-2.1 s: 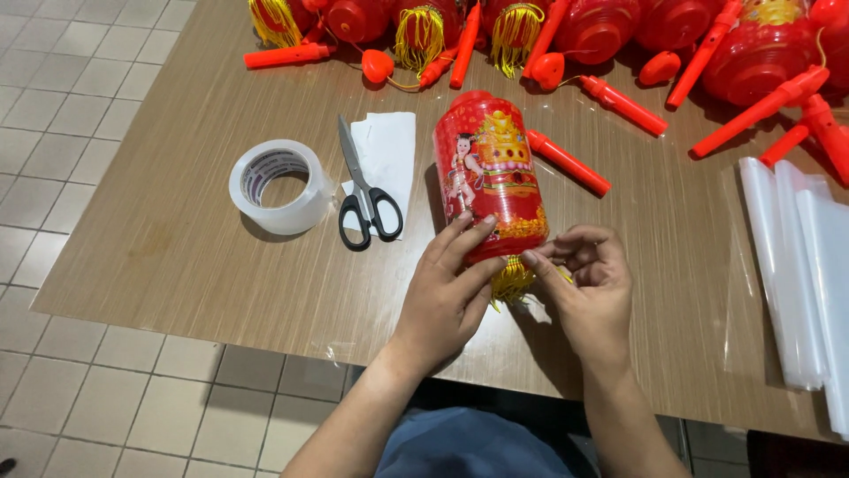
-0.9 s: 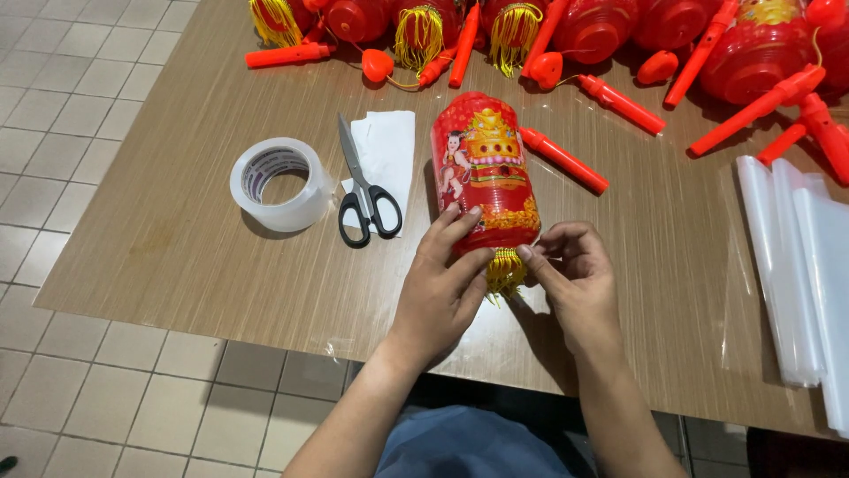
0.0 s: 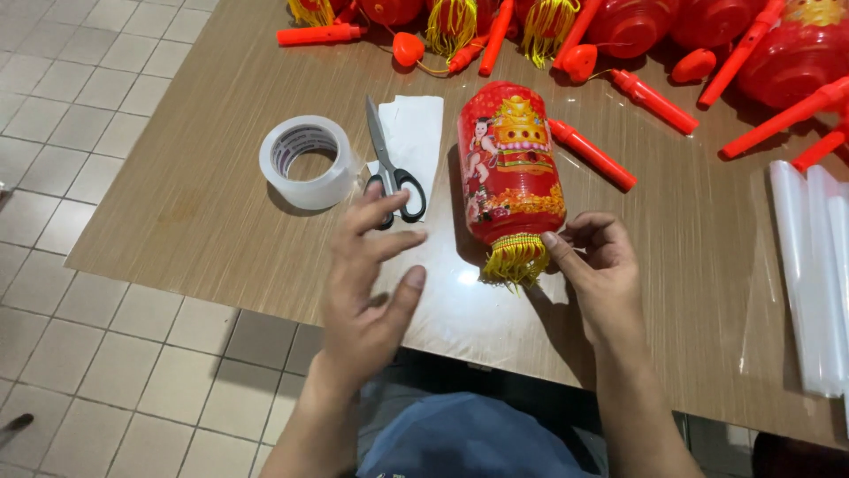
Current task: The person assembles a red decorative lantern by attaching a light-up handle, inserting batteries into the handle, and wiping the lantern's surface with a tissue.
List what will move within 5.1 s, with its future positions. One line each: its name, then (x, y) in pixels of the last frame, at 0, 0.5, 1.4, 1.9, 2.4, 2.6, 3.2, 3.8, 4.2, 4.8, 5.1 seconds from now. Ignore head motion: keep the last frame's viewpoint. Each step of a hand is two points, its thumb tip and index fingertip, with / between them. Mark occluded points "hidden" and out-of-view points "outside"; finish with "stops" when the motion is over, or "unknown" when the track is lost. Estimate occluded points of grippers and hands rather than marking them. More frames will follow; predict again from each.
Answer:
red decorative lantern: (509, 165) (482, 174) (437, 170) (434, 187) (414, 197) (411, 202) (410, 212) (392, 218) stops
gold tassel fringe: (515, 259) (409, 289) (409, 289) (409, 289) (410, 297) (406, 304) (401, 318) (350, 352) stops
piece of clear tape: (349, 329) (349, 329) (336, 321) (339, 329) (349, 326) (354, 324) (355, 307) (436, 286) (446, 311) (412, 285) (397, 285)
left hand: (417, 270)/(426, 237) (315, 310)/(322, 295) (333, 338)/(330, 339) (328, 338)/(327, 340) (324, 317)/(331, 325) (334, 317)/(334, 327) (349, 293)/(348, 289) (428, 284)/(418, 292) (422, 322)/(434, 340) (335, 389)/(334, 297) (394, 360)/(400, 311)
right hand: (545, 236)/(568, 227) (559, 238)/(578, 232) (431, 251)/(426, 221) (465, 275)/(473, 246) (435, 297)/(434, 280) (436, 290)/(433, 270) (460, 268)/(459, 258) (511, 270)/(446, 284) (472, 284)/(459, 295) (427, 274)/(418, 279) (413, 282)/(409, 282)

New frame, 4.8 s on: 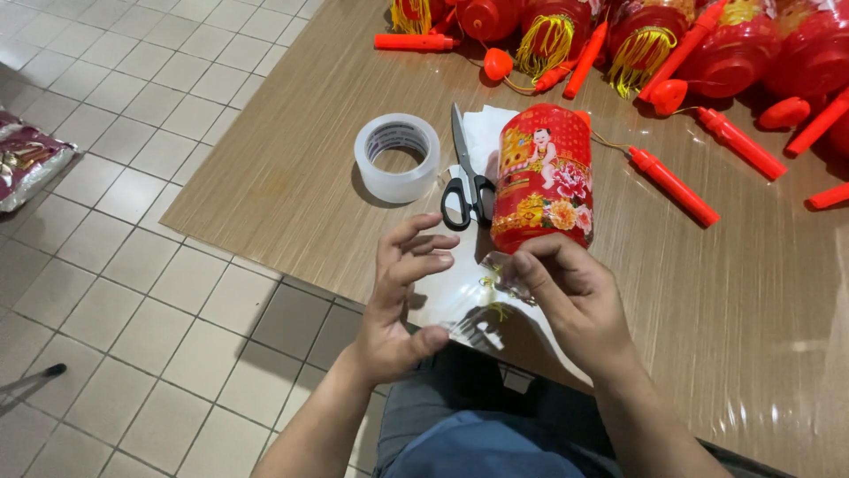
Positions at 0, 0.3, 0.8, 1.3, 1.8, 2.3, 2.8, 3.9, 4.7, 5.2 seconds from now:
black-handled scissors: (467, 175) (467, 175) (467, 175) (464, 147) (462, 149) (485, 175) (647, 195) (739, 353) (743, 354) (735, 356)
piece of clear tape: (499, 270) (493, 264) (447, 257) (399, 217) (372, 211) (423, 212) (499, 248) (598, 295) stops
left hand: (446, 342)/(450, 261) (494, 328)/(502, 285) (439, 263)/(435, 247) (393, 219)/(383, 197) (378, 206)/(367, 206) (431, 218)/(419, 199) (483, 245)/(500, 229) (584, 301)/(624, 278) (604, 310)/(640, 283) (603, 318)/(648, 289)
right hand: (521, 259)/(508, 264) (510, 263)/(503, 265) (513, 256)/(487, 232) (450, 203)/(444, 190) (468, 209)/(460, 189) (489, 206)/(510, 177) (659, 249)/(688, 226) (770, 425)/(742, 346) (775, 419)/(757, 352) (761, 415)/(752, 354)

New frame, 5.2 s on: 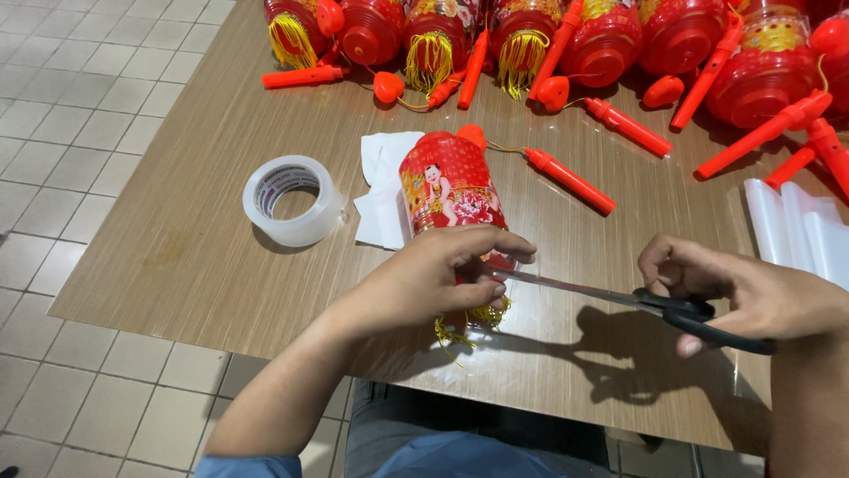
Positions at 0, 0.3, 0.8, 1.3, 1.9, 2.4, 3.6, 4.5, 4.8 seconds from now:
black-handled scissors: (639, 301) (637, 301) (639, 301) (637, 303) (633, 271) (572, 248) stops
left hand: (498, 289)/(531, 254) (502, 289)/(531, 255) (500, 288)/(534, 255) (505, 294)/(539, 258) (482, 274)/(514, 209) (343, 247)/(316, 188) (293, 215)/(306, 156) (306, 223)/(297, 131) (252, 155)/(225, 97)
right hand: (668, 351)/(656, 296) (666, 344)/(661, 298) (672, 352)/(666, 298) (664, 347)/(669, 299) (629, 301)/(651, 289) (579, 290)/(601, 279) stops

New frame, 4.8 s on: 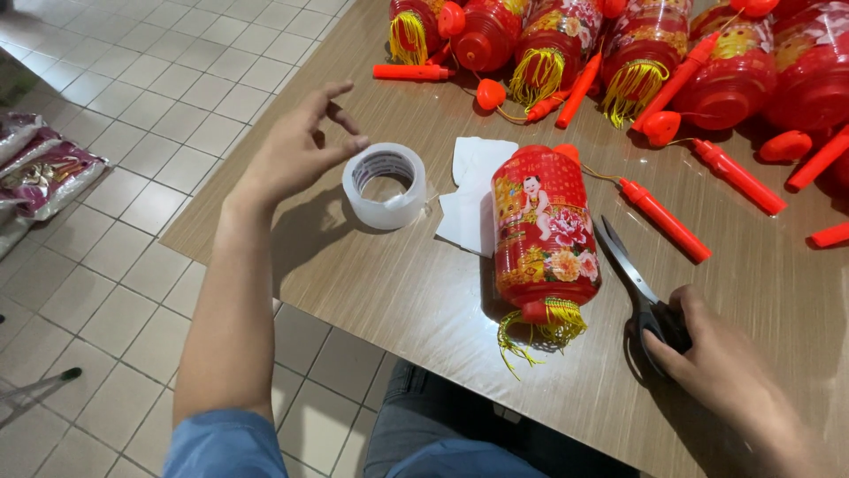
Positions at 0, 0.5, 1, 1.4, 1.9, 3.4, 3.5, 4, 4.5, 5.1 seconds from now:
red decorative lantern: (545, 228) (545, 228) (545, 228) (545, 228) (545, 228) (573, 217) (575, 217) (572, 219) (582, 225) (580, 224)
gold tassel fringe: (547, 325) (547, 325) (547, 325) (547, 325) (547, 325) (593, 326) (594, 326) (591, 328) (612, 318) (609, 303)
piece of clear tape: hidden (471, 245) (540, 355) (515, 391) (547, 359) (666, 314) (670, 313) (669, 301) stops
left hand: (367, 140)/(354, 84) (440, 235)/(419, 161) (532, 381)/(547, 344) (509, 393)/(510, 340) (485, 329)/(495, 310) (593, 321)/(599, 313) (598, 320)/(598, 314) (607, 324)/(601, 293) (576, 332)/(586, 307) (578, 338)/(579, 324)
right hand: (642, 335)/(668, 328) (634, 336)/(653, 317) (535, 368)/(554, 359) (533, 394)/(513, 396) (561, 364)/(556, 360) (592, 349)/(657, 307) (596, 339)/(664, 304) (607, 320)/(660, 291) stops

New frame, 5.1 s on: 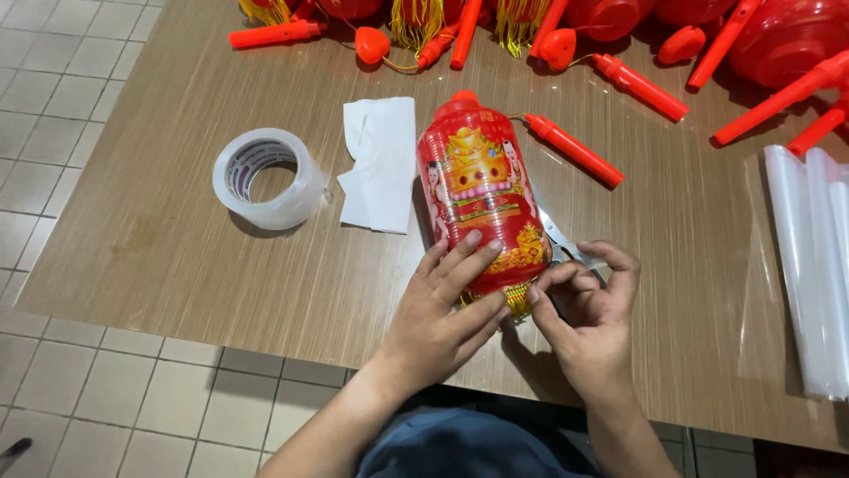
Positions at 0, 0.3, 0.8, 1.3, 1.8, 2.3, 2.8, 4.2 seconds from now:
left hand: (507, 316)/(505, 300) (506, 308)/(510, 288) (507, 327)/(508, 300) (505, 320)/(508, 297) (495, 314)/(488, 274) (518, 330)/(515, 299) (516, 328)/(512, 303) (524, 334)/(529, 302)
right hand: (533, 294)/(579, 253) (538, 287)/(580, 246) (541, 290)/(582, 249) (537, 289)/(579, 243) (530, 289)/(572, 240) (530, 293)/(577, 241) (561, 283)/(559, 285) (542, 290)/(557, 294)

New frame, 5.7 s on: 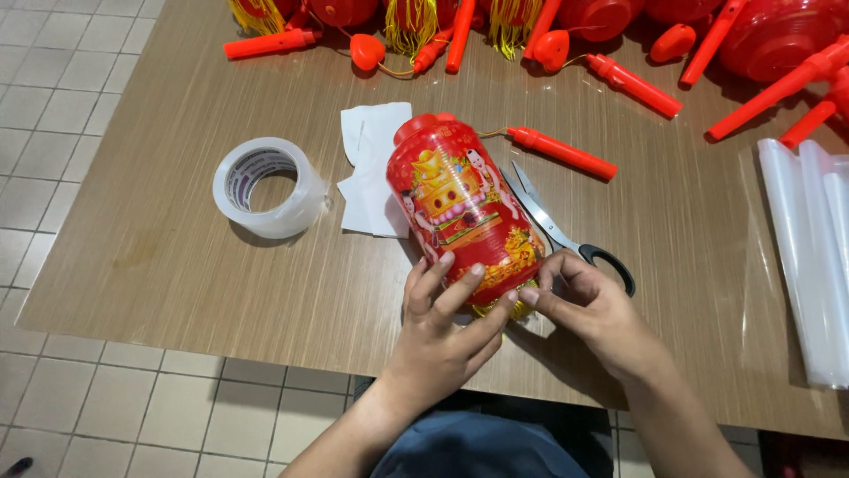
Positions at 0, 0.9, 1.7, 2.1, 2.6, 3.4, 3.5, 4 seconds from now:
gold tassel fringe: (515, 303) (515, 301) (502, 308) (499, 307) (496, 311) (489, 304) (488, 303) (485, 299)
left hand: (506, 324)/(516, 303) (493, 322)/(500, 301) (489, 340)/(484, 305) (485, 334)/(482, 304) (477, 340)/(473, 307) (461, 314)/(445, 298) (462, 302)/(437, 275) (479, 302)/(466, 242)
right hand: (537, 294)/(541, 290) (541, 274)/(538, 280) (527, 284)/(528, 288) (528, 284)/(535, 277) (522, 287)/(537, 277) (527, 282)/(526, 276) (527, 277)/(534, 275) (496, 302)/(510, 239)

